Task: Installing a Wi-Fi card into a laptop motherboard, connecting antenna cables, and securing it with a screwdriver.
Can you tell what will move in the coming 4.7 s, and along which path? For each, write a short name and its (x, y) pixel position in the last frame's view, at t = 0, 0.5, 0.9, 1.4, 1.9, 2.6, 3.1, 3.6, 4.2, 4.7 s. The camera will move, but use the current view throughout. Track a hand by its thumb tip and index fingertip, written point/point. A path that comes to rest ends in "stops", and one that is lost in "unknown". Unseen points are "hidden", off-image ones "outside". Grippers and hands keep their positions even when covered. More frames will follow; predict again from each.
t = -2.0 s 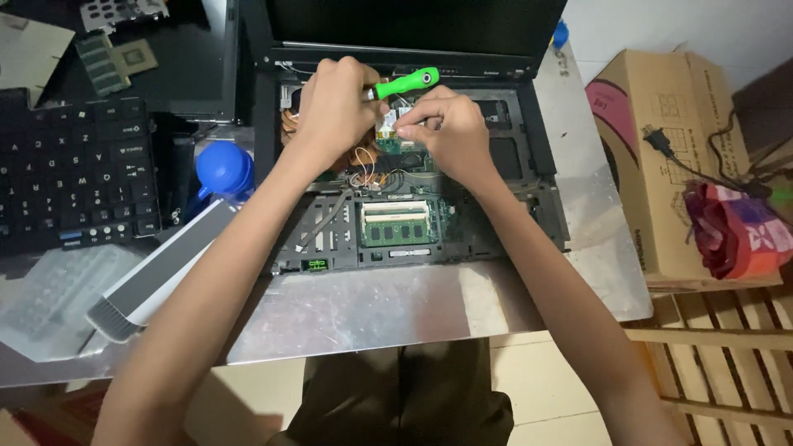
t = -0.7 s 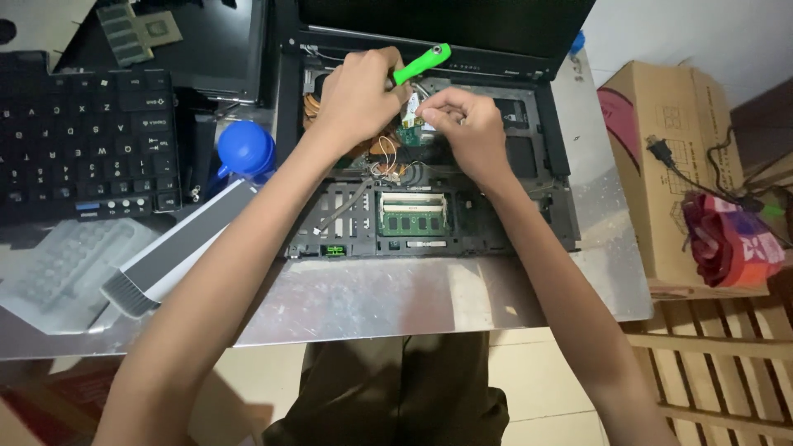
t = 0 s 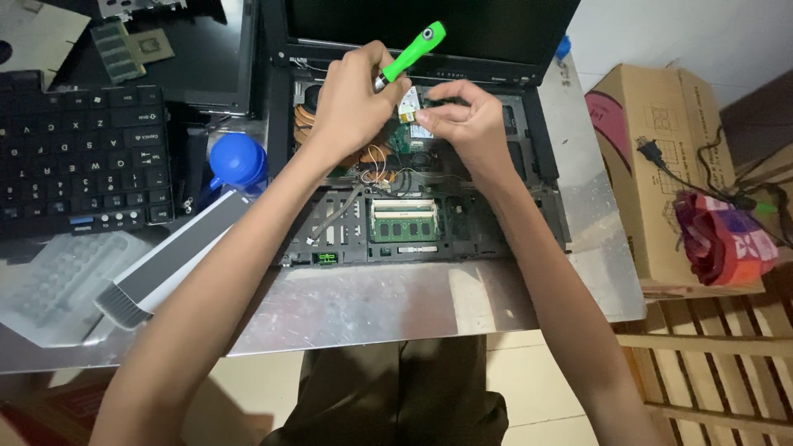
green-handled screwdriver: (398, 67) (395, 63) (391, 66) (389, 74) (392, 85) (394, 86) (396, 91) (379, 93) (387, 97) (390, 98)
Wi-Fi card with white and yellow label: (408, 105) (407, 104) (404, 106) (395, 116) (398, 123) stops
left hand: (407, 80)/(390, 87) (408, 79)/(392, 86) (404, 81)/(389, 91) (395, 91)/(378, 88) (398, 103)/(379, 97) (394, 102)/(381, 95) (402, 105)/(391, 83) (390, 116)/(375, 82) (386, 139)/(370, 118) (386, 141)/(383, 94)
right hand: (417, 115)/(427, 98) (419, 115)/(419, 115) (425, 111)/(418, 112) (432, 115)/(421, 111) (433, 134)/(413, 132) (431, 146)/(406, 136) (427, 147)/(407, 137) (419, 149)/(406, 135) (415, 150)/(405, 134) (417, 144)/(415, 143)

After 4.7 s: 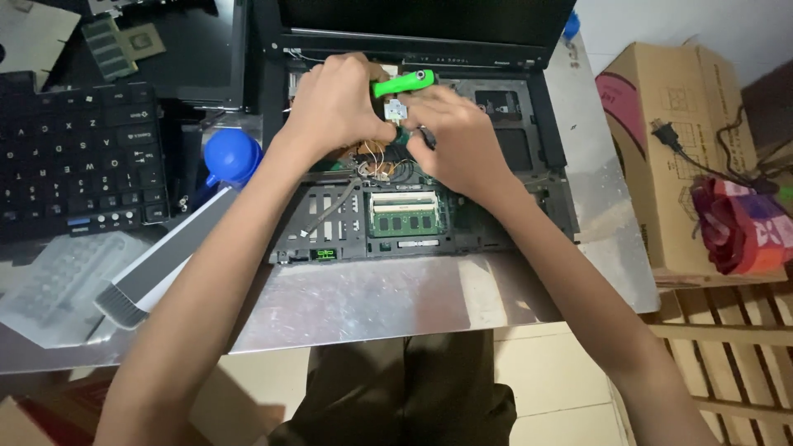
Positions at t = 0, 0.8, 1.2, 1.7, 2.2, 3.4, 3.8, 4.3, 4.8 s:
left hand: (385, 132)/(380, 83) (384, 127)/(365, 111) (385, 132)/(375, 95) (387, 132)/(376, 96) (384, 132)/(369, 104) (387, 130)/(372, 100) (379, 123)/(372, 111) (395, 118)/(384, 104) (391, 109)/(383, 91)
right hand: (416, 134)/(413, 133) (419, 141)/(412, 131) (434, 132)/(408, 127) (421, 142)/(406, 131) (414, 126)/(410, 127) (399, 126)/(400, 101) (387, 127)/(398, 102) (391, 132)/(399, 104) (392, 135)/(397, 106)

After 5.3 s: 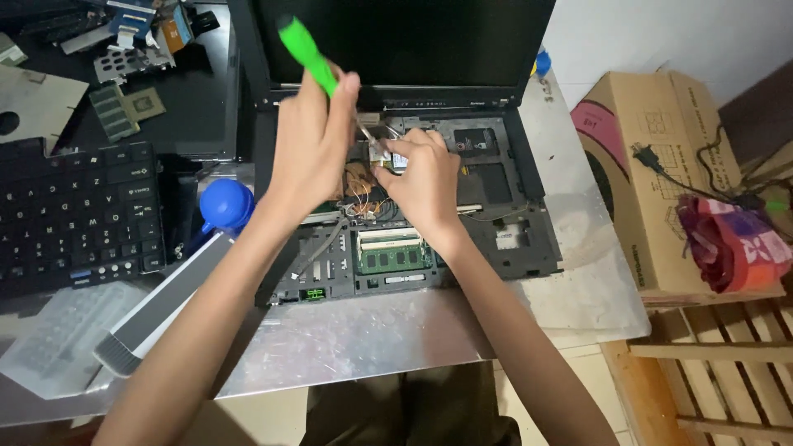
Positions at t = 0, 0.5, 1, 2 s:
green-handled screwdriver: (325, 77) (318, 103) (324, 106) (335, 110)
left hand: (352, 78)/(351, 97) (342, 104)/(342, 114) (348, 106)/(350, 115) (356, 112)/(356, 114)

